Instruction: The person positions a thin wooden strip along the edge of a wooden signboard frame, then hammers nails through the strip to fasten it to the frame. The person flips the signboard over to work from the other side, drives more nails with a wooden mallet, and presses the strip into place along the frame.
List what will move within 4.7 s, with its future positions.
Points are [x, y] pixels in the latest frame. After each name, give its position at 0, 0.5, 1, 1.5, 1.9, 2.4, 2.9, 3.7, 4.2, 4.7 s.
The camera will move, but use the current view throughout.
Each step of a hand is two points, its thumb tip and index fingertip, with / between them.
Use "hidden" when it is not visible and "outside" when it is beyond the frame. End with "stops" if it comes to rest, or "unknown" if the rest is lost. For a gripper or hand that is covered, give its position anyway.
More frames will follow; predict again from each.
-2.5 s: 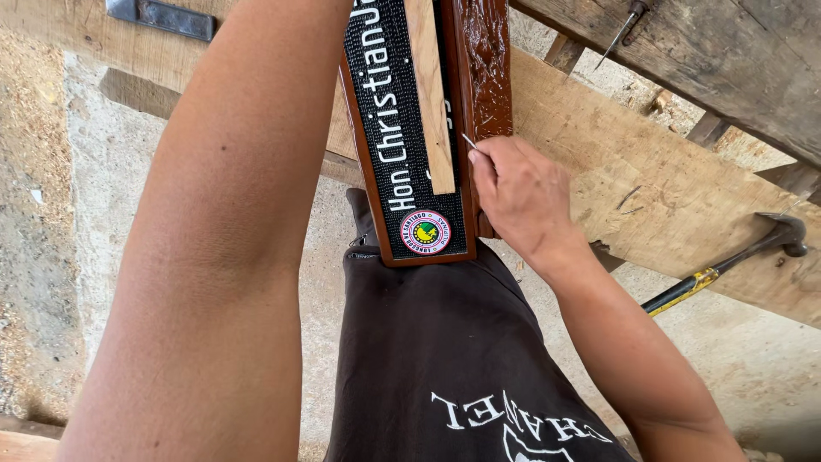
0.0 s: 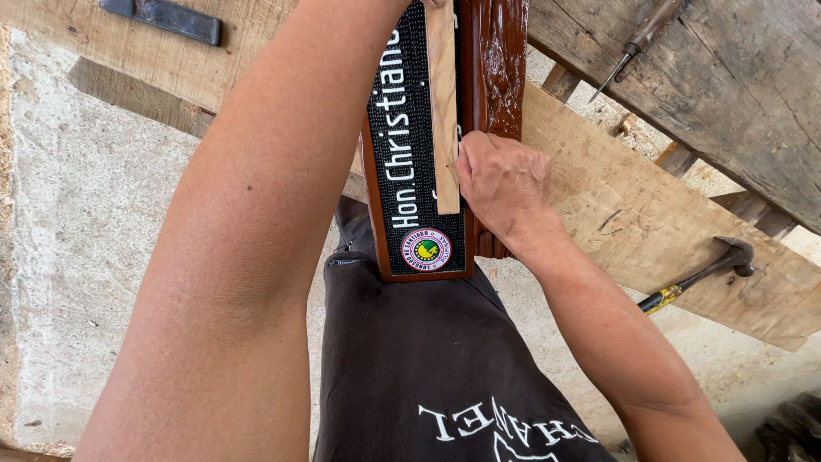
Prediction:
thin light wooden strip: hidden hidden hidden [453, 22] [452, 16] [451, 19] [449, 27] [447, 48] [448, 46] hidden
metal nail: [459, 139] [462, 109] [472, 34] outside hidden hidden hidden hidden hidden hidden
right hand: [466, 147]/[473, 164] [475, 117]/[482, 137] [474, 84]/[482, 100] outside outside outside outside [484, 100]/[487, 118] [486, 89]/[494, 117] [485, 167]/[493, 181]

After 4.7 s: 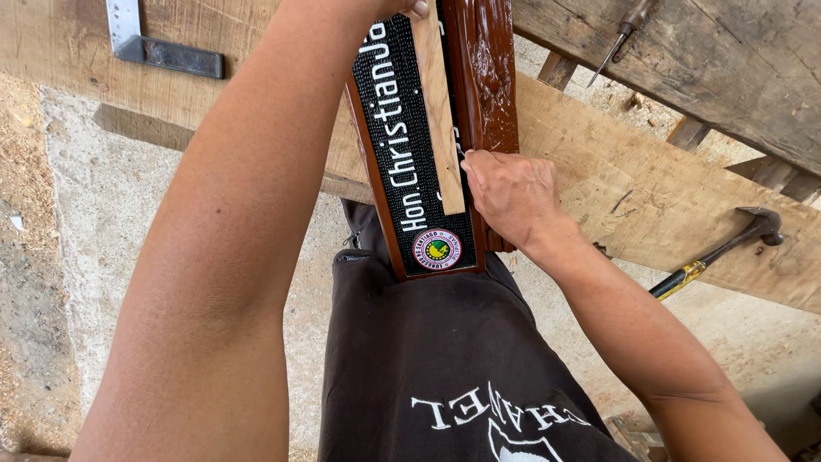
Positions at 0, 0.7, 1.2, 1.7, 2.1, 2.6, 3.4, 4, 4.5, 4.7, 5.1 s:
thin light wooden strip: hidden hidden hidden [351, 105] [249, 242] [262, 193] [572, 189] [635, 146] [658, 116] stops
metal nail: hidden hidden [486, 170] [587, 260] [595, 258] [565, 253] hidden hidden hidden hidden hidden
right hand: [472, 166]/[481, 179] [476, 170]/[484, 185] [495, 182]/[496, 187] [592, 265]/[593, 259] [600, 265]/[598, 256] [566, 265]/[564, 250] [516, 266]/[536, 245] [613, 167]/[606, 179] [534, 242]/[548, 209] [493, 255]/[497, 247] [532, 233]/[533, 212]

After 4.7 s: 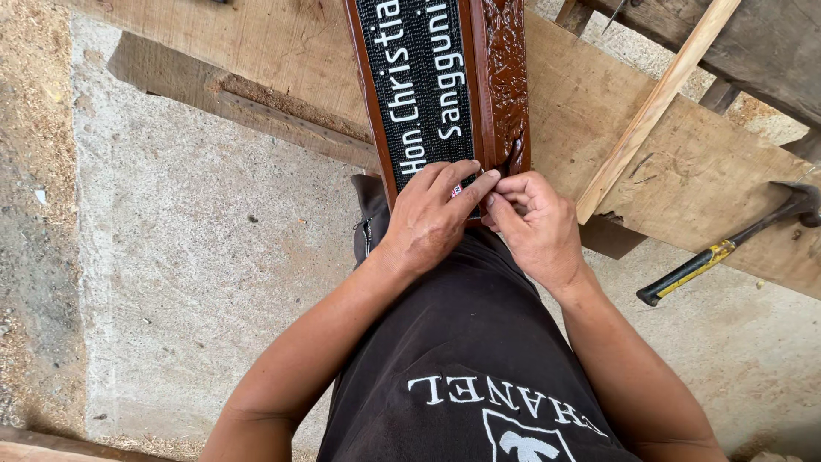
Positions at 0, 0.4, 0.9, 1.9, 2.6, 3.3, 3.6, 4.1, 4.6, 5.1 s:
metal nail: hidden hidden hidden hidden [585, 165] [578, 142] [599, 137] [591, 118] [597, 97] [602, 87]
left hand: [468, 206]/[491, 174] [436, 130]/[435, 122] [452, 100]/[444, 100] [484, 172]/[493, 167] [345, 99]/[344, 88] [375, 43]/outside [373, 41]/outside [370, 36]/outside [347, 217]/[308, 198] [352, 235]/[373, 241]
right hand: [489, 194]/[494, 187] [531, 164]/[534, 148] [532, 141]/[540, 128] [490, 206]/[491, 189] [580, 178]/[575, 173] [578, 162]/[574, 154] [596, 157]/[594, 150] [587, 132]/[591, 126] [588, 106]/[596, 98] [586, 97]/[604, 84]

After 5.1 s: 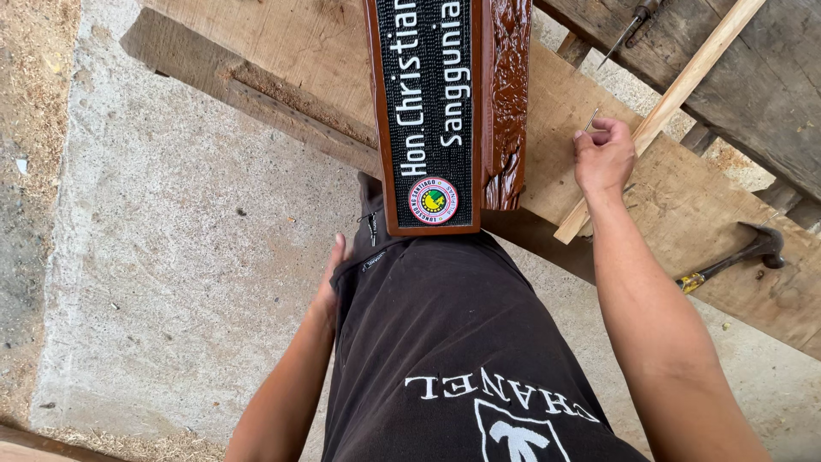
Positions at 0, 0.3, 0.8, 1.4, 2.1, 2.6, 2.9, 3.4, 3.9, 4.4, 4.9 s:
wooden-handled chisel: [641, 13] [641, 13] [641, 13] [627, 21] [411, 201] [401, 221] [586, 259] [627, 150] [625, 121] [629, 122] [620, 115]
claw hammer with yellow and black handle: [703, 276] [703, 276] [703, 276] [703, 276] [703, 276] [701, 276] [714, 269] [790, 295] [804, 280] [807, 286] [789, 286]
left hand: [341, 235]/[360, 245] [329, 200]/[312, 188] [362, 256]/[384, 262] [309, 277]/[304, 263] [471, 237]/[480, 214] [409, 241]/[398, 222] [573, 274]/[572, 248] [631, 133]/[594, 129] [615, 87]/[592, 87] [618, 85]/[610, 77] [605, 81]/[605, 64]
right hand: [576, 129]/[594, 119] [576, 126]/[598, 115] [667, 256]/[704, 264] [596, 39]/[618, 51] [479, 284]/[472, 269] [668, 256]/[692, 258] [683, 255]/[696, 249] [785, 269]/[770, 282] [778, 257]/[750, 272] [781, 268]/[755, 285] [764, 268]/[739, 283]

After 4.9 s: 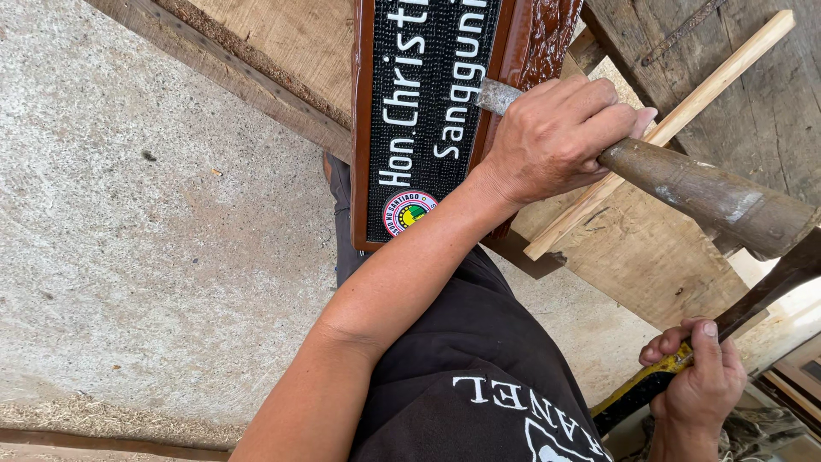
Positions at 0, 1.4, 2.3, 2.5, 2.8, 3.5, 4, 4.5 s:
claw hammer with yellow and black handle: [718, 331] [731, 308] [732, 313] [734, 308] [736, 312] [732, 312] [728, 311] [723, 263]
left hand: [636, 130]/[643, 113] [476, 83]/[471, 89] [462, 64]/[447, 61] unknown
right hand: [711, 322]/[685, 331] [751, 301]/[723, 298] [749, 309]/[722, 306] [751, 308]/[727, 300] [755, 312]/[729, 306] [752, 310]/[727, 306] [742, 302]/[727, 286] [705, 252]/[716, 215]

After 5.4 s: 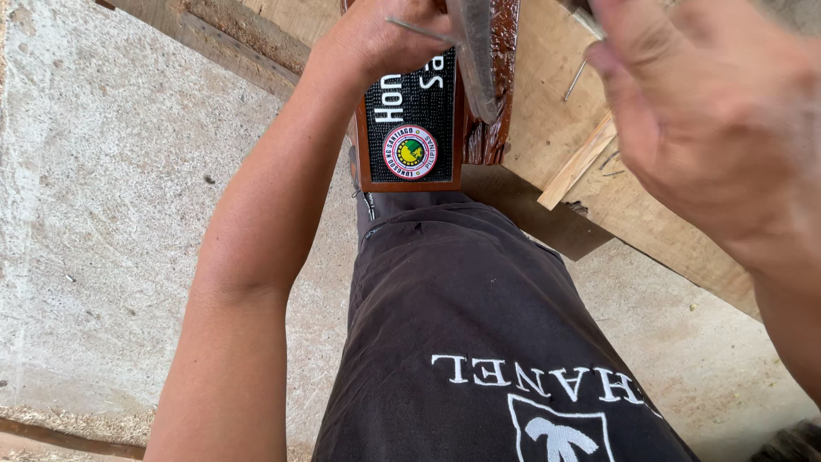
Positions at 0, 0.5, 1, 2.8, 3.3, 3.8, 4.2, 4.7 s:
claw hammer with yellow and black handle: [564, 6] [739, 50] [787, 172] [593, 5] [804, 131] [620, 5] [664, 0] outside
left hand: [468, 13]/[467, 11] [482, 16]/outside outside [496, 3]/[489, 2] unknown
right hand: [624, 70]/outside [739, 85]/[740, 54] [793, 129]/[768, 131] [623, 67]/outside [718, 54]/[717, 29] [663, 90]/[677, 4] [622, 87]/outside [632, 78]/outside

